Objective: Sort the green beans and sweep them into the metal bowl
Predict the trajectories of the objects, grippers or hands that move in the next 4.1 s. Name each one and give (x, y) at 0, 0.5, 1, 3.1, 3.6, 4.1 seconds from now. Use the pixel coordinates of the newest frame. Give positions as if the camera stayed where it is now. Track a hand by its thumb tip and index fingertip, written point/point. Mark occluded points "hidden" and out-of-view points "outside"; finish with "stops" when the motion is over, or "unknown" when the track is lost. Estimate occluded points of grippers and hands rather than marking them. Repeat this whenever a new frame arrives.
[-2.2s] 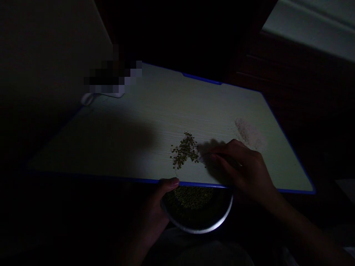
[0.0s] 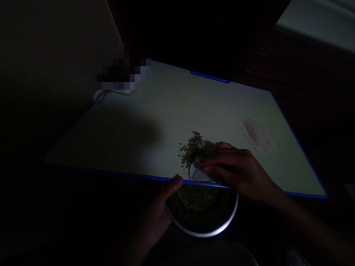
clear plastic spoon: (199, 169) (217, 164) (205, 140) (218, 166) (218, 173) (215, 171)
left hand: (182, 176)/(186, 175) (181, 177)/(181, 175) (181, 197)/(176, 181) (187, 177)/(188, 174) (186, 180)/(187, 179) (188, 179)/(189, 178)
right hand: (206, 170)/(198, 168) (228, 172)/(222, 169) (214, 141)/(207, 141) (230, 172)/(224, 170) (233, 178)/(226, 177) (225, 176)/(218, 175)

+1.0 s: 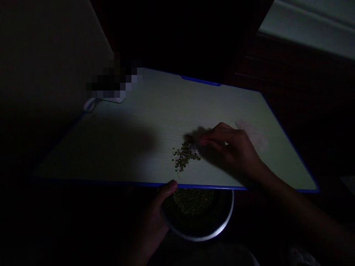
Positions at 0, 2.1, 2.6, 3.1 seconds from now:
clear plastic spoon: (197, 143) (212, 168) (213, 175) (209, 173)
left hand: (178, 202)/(173, 186) (183, 181)/(185, 178) (182, 184)/(183, 182) (184, 183)/(185, 182)
right hand: (207, 143)/(200, 144) (224, 173)/(217, 172) (227, 179)/(220, 178) (219, 178)/(212, 177)

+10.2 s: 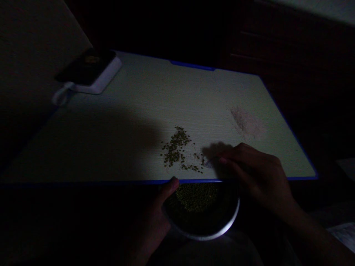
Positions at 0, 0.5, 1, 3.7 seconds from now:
clear plastic spoon: (214, 159) (210, 152) (207, 160) (210, 157)
right hand: (226, 162)/(220, 162) (221, 155)/(214, 154) (223, 162)/(214, 163) (227, 162)/(217, 161)

